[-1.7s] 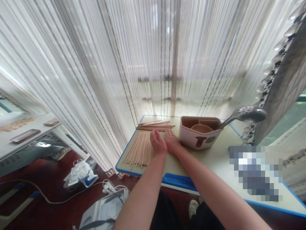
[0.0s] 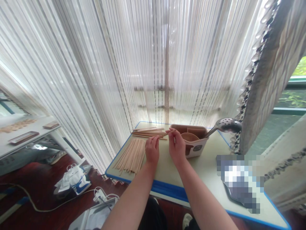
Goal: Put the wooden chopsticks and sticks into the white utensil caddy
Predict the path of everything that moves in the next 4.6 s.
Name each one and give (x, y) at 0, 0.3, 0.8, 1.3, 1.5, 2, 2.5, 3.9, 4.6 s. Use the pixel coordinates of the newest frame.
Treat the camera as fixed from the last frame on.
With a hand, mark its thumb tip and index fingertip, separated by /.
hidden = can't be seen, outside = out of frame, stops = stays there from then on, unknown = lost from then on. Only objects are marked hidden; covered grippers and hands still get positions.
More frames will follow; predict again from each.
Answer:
wooden chopstick: (162, 135) (164, 136) (178, 118) (198, 111) (200, 109) (196, 106) (194, 111) (183, 124) (185, 122)
wooden chopstick: hidden hidden hidden hidden hidden hidden hidden (153, 133) (153, 126)
left hand: (158, 140)/(159, 136) (159, 141)/(160, 136) (169, 134)/(171, 132) (190, 121)/(192, 122) (191, 121)/(193, 121) (190, 124)/(191, 124) (190, 125)/(190, 125) (162, 138)/(163, 138) (164, 125)/(164, 123)
right hand: (171, 134)/(169, 129) (170, 135)/(176, 124) (191, 106)/(192, 93) (217, 97)/(219, 86) (212, 97)/(211, 89) (200, 102)/(199, 97) (195, 108)/(193, 106) (179, 115)/(178, 115) (185, 115)/(182, 112)

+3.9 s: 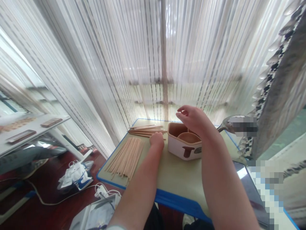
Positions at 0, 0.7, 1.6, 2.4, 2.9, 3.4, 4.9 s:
wooden chopstick: (151, 134) (150, 127) (145, 122) (198, 90) (203, 101) (201, 111) (199, 118)
left hand: (161, 138)/(162, 138) (162, 125)/(162, 122) (138, 123)/(136, 125) (148, 121)/(147, 122) (171, 126)/(169, 122) (182, 137)/(173, 122) (179, 134)/(173, 123)
right hand: (179, 114)/(178, 114) (186, 114)/(182, 111) (162, 125)/(159, 124) (193, 108)/(190, 107) (195, 113)/(194, 114) (196, 114)/(195, 115) (193, 114)/(189, 115)

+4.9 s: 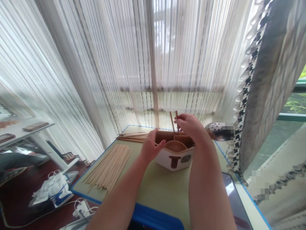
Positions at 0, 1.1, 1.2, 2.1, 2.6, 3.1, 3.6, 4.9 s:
wooden chopstick: (173, 123) (179, 126) (177, 126) (167, 130) stops
wooden chopstick: (178, 123) (180, 127) (178, 126) (168, 131) stops
wooden chopstick: hidden hidden hidden hidden hidden (137, 145) (137, 142) (149, 124)
left hand: (164, 140)/(159, 129) (164, 139)/(158, 130) (164, 140)/(159, 130) (144, 132)/(147, 129) (150, 145)/(152, 146) (151, 149)/(151, 146) (152, 140)/(155, 139) (140, 137)/(137, 131)
right hand: (176, 120)/(174, 121) (180, 114)/(180, 112) (179, 113)/(180, 111) (169, 116)/(172, 111) (164, 124)/(167, 122) (170, 129)/(166, 126) (167, 136)/(166, 129) (148, 129)/(150, 131)

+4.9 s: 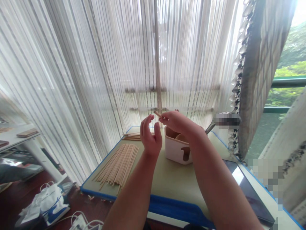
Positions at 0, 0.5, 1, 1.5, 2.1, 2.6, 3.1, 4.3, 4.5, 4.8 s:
wooden chopstick: (160, 116) (208, 87) (195, 100) (187, 110) (184, 122) (185, 120) stops
left hand: (157, 124)/(154, 118) (162, 125)/(164, 126) (164, 125)/(168, 130) (166, 127)/(168, 133) (167, 127)/(168, 134) (167, 127)/(169, 134) (165, 128)/(168, 133) (159, 143)/(160, 144) (160, 143)/(161, 143) (161, 142)/(162, 143)
right hand: (160, 120)/(161, 123) (194, 98)/(191, 103) (188, 109)/(190, 114) (184, 115)/(187, 120) (181, 119)/(181, 118) (182, 117)/(180, 115) (182, 116)/(179, 115) (184, 113)/(180, 109) stops

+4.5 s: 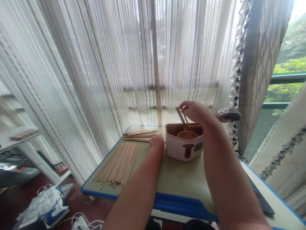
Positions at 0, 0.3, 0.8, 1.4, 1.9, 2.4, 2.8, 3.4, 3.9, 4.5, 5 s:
wooden chopstick: (143, 141) (143, 142) (149, 136) (154, 129) (156, 123) (163, 105) (203, 84) (190, 102) (185, 113) (190, 113) (188, 115)
wooden chopstick: hidden hidden hidden hidden hidden hidden (142, 141) (142, 141) (145, 141) (145, 142) (147, 133)
left hand: (160, 141)/(161, 141) (161, 141)/(162, 141) (160, 134)/(162, 132) (162, 126)/(163, 123) (151, 122)/(151, 118) (152, 123)/(150, 119) (160, 128)/(161, 127) (159, 139)/(158, 134) (159, 144)/(159, 141) (157, 141)/(158, 141) (158, 133)/(161, 130)
right hand: (184, 110)/(179, 109) (184, 108)/(180, 107) (184, 109)/(181, 107) (179, 114)/(177, 110) (161, 126)/(157, 121) (162, 112)/(161, 112) (197, 91)/(195, 95) (190, 107)/(189, 109) (189, 115)/(187, 115) (188, 112)/(187, 113) (187, 117)/(187, 119)

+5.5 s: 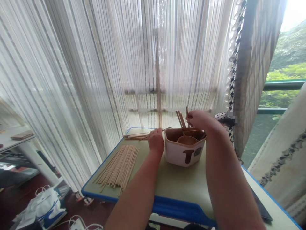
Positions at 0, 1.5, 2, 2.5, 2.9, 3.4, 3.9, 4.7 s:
wooden chopstick: (153, 134) (154, 133) (156, 132) (155, 128) (160, 121) (176, 114) (180, 113) (226, 93)
left hand: (160, 133)/(161, 131) (160, 132)/(161, 131) (160, 131)/(162, 130) (161, 128)/(162, 125) (163, 128)/(163, 123) (163, 129)/(164, 126) (164, 129)/(165, 125) (177, 143)/(166, 125)
right hand: (187, 120)/(186, 122) (183, 118)/(181, 117) (181, 115)/(180, 110) (180, 113)/(178, 110) (172, 119)/(170, 120) (190, 104)/(190, 104) (184, 112)/(180, 111) (226, 89)/(220, 91)

